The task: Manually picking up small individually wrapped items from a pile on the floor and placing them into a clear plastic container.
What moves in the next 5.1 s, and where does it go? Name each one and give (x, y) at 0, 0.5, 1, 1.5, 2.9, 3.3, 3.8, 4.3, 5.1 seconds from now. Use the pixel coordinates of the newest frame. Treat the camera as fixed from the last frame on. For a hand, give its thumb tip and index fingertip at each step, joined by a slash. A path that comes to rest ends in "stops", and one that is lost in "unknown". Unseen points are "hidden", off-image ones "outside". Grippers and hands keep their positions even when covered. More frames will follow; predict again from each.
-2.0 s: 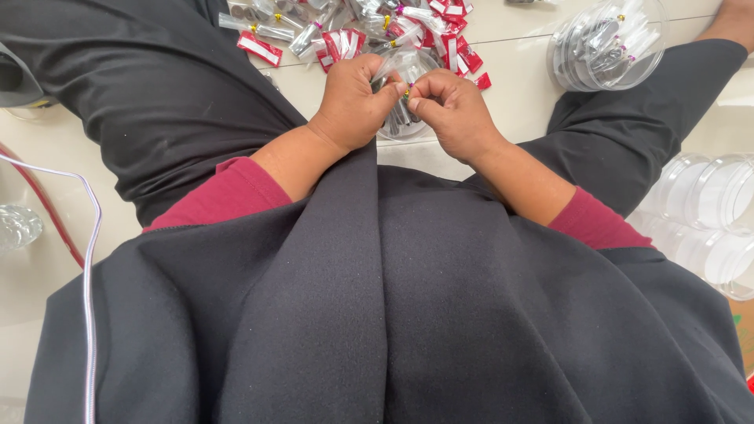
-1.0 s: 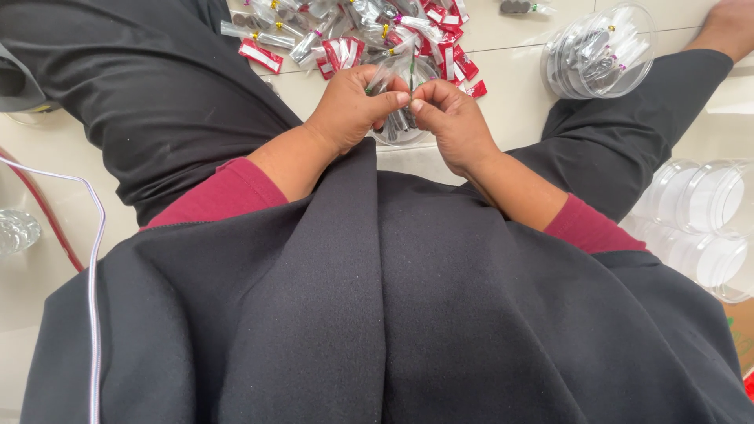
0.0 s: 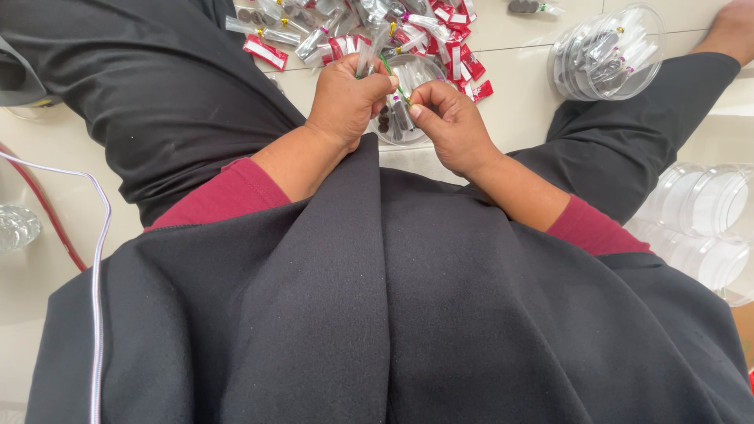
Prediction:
clear packet of dark pieces with green twist tie: (373, 57) (390, 75) (381, 66) (354, 37) (397, 80) (400, 99) (413, 103) (411, 98) (406, 106)
left hand: (391, 81)/(385, 76) (403, 96)/(402, 89) (398, 89)/(393, 85) (374, 63)/(367, 61) (392, 85)/(402, 69) (404, 109)/(384, 117) (412, 114)/(406, 116) (411, 114)/(407, 119) (409, 117)/(413, 115)
right hand: (413, 113)/(413, 113) (414, 111)/(415, 110) (412, 114)/(411, 115) (415, 116)/(411, 117) (421, 124)/(419, 125) (429, 98)/(427, 86) (441, 90)/(441, 86) (441, 85)/(443, 81) (419, 100)/(417, 99)

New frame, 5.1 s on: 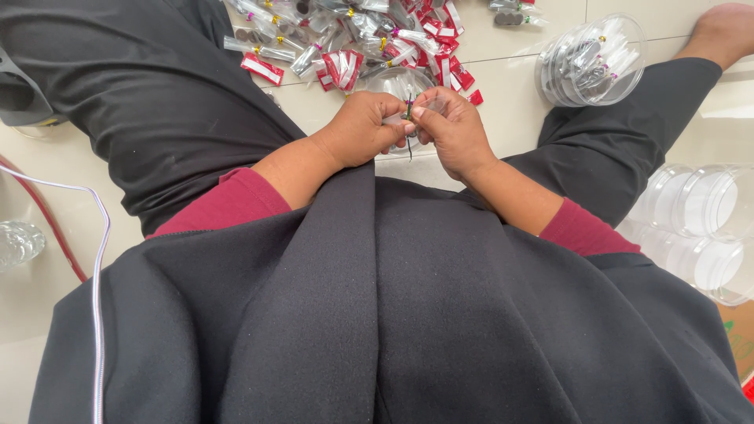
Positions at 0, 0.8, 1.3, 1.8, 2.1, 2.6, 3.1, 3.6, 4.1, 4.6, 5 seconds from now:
clear packet of dark pieces with green twist tie: (404, 115) (371, 70) (381, 63) (390, 75) (396, 79) (396, 80) (396, 84) (396, 85) (394, 85) (386, 98) (404, 122)
left hand: (407, 126)/(411, 124) (378, 70)/(380, 76) (385, 74)/(378, 85) (393, 81)/(394, 82) (396, 90)/(396, 71) (388, 82)/(395, 78) (389, 84)/(389, 80) (395, 87)/(390, 82) (388, 84)/(387, 84) (383, 81)/(388, 83) (406, 113)/(403, 115)

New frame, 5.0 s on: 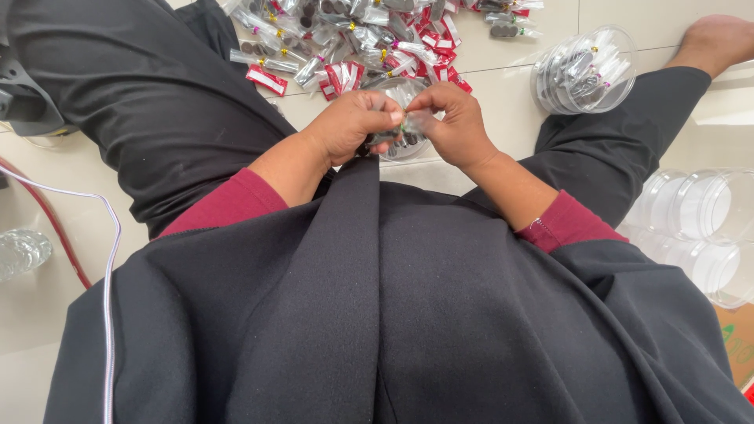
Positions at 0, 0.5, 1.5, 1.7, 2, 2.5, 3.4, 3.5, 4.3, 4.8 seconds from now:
clear packet of dark pieces with green twist tie: (398, 125) (390, 131) (383, 116) (382, 107) (383, 107) (381, 105) (390, 140) (389, 142) (395, 135) (388, 151)
slim clear packet of dark pieces: hidden hidden hidden hidden hidden hidden hidden hidden (362, 109) (374, 122)
left hand: (399, 116)/(397, 118) (397, 137)/(392, 135) (385, 100)/(385, 101) (383, 97)/(385, 94) (382, 95)/(384, 94) (381, 91)/(381, 90) (397, 134)/(396, 131) (398, 137)/(397, 134) (396, 123)/(386, 120) (390, 141)/(389, 137)
right hand: (409, 117)/(410, 110) (410, 115)/(411, 116) (393, 134)/(399, 129) (407, 122)/(410, 125) (407, 125)/(404, 128) (408, 128)/(401, 125) (411, 112)/(417, 114) (412, 116)/(414, 117) (405, 123)/(405, 116) (405, 114)/(409, 115)

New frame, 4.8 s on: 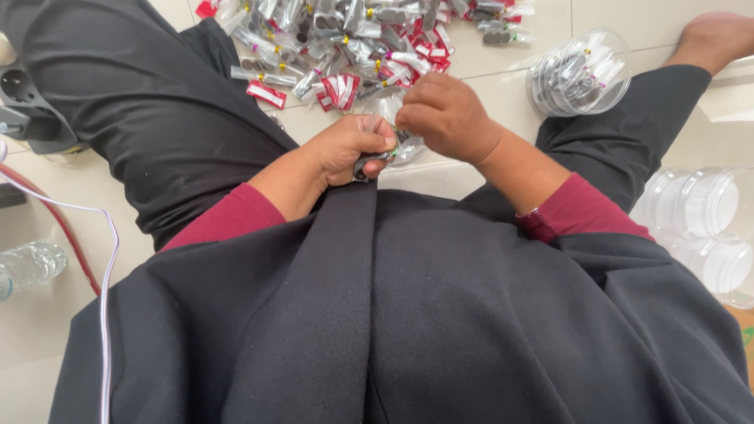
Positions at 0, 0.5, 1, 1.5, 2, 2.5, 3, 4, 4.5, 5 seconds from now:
clear packet of dark pieces with green twist tie: (384, 154) (375, 139) (393, 109) (405, 104) (408, 100) (408, 99) (428, 121) (429, 111) (425, 108) (411, 111)
slim clear packet of dark pieces: (370, 127) (365, 117) (358, 83) (371, 78) (369, 79) (367, 69) (383, 95) (381, 92) (376, 88) (366, 95)
left hand: (386, 145)/(385, 141) (381, 129)/(381, 125) (390, 93)/(384, 88) (402, 88)/(393, 86) (401, 85)/(393, 81) (404, 80)/(395, 78) (422, 102)/(413, 98) (421, 95)/(413, 90) (418, 90)/(410, 90) (405, 93)/(397, 92)
right hand: (398, 118)/(402, 118) (394, 123)/(390, 116) (412, 125)/(411, 120) (430, 124)/(424, 118) (440, 105)/(431, 104) (443, 106)/(437, 107) (469, 128)/(454, 126) (464, 121)/(453, 119) (458, 116)/(448, 112) (438, 114)/(434, 116)

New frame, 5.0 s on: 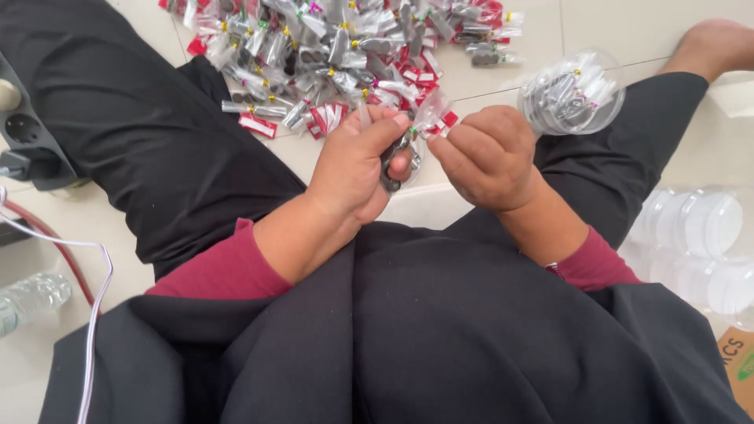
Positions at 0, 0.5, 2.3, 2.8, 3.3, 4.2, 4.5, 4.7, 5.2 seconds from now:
clear packet of dark pieces with green twist tie: (409, 134) (417, 127) (428, 150) (435, 122) (512, 36) (515, 135) (510, 150) (519, 153) (462, 159)
slim clear packet of dark pieces: (364, 119) (369, 110) (388, 124) (386, 92) (423, 17) (449, 161) (453, 199) (462, 205) (388, 156)
left hand: (403, 117)/(395, 116) (407, 114)/(403, 114) (424, 140)/(417, 134) (429, 105)/(425, 103) (489, 23)/(482, 23) (498, 135)/(490, 127) (487, 160)/(491, 152) (484, 161)/(491, 152) (441, 150)/(433, 138)

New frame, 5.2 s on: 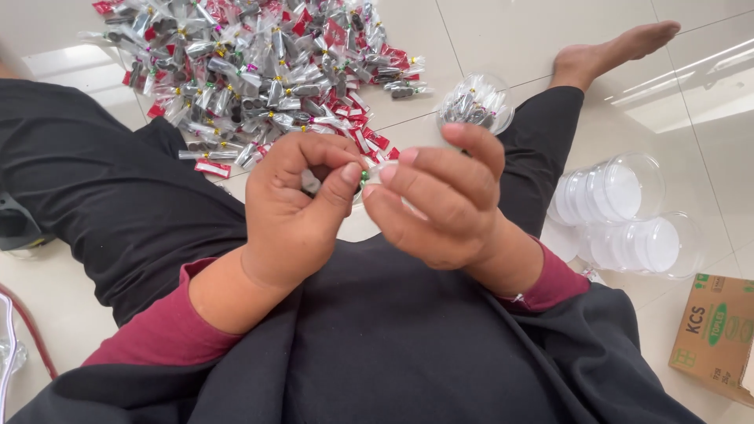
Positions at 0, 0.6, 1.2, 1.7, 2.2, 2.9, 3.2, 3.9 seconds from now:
clear packet of dark pieces with green twist tie: (371, 178) (390, 153) (382, 156) (385, 167) (388, 166) (387, 175) (377, 243) (332, 172)
slim clear packet of dark pieces: (310, 183) (350, 210) (321, 158) (328, 149) (331, 146) (353, 201) (343, 253) (289, 181)
left hand: (354, 173)/(345, 164) (374, 162)/(362, 158) (367, 157)/(355, 144) (363, 146)/(356, 125) (361, 146)/(358, 114) (372, 182)/(378, 162) (359, 222)/(368, 217) (336, 179)/(329, 172)
right hand: (371, 174)/(365, 192) (390, 189)/(382, 162) (377, 168)/(383, 160) (382, 175)/(378, 138) (382, 171)/(382, 161) (389, 178)/(384, 171) (384, 222)/(375, 221) (344, 178)/(342, 165)

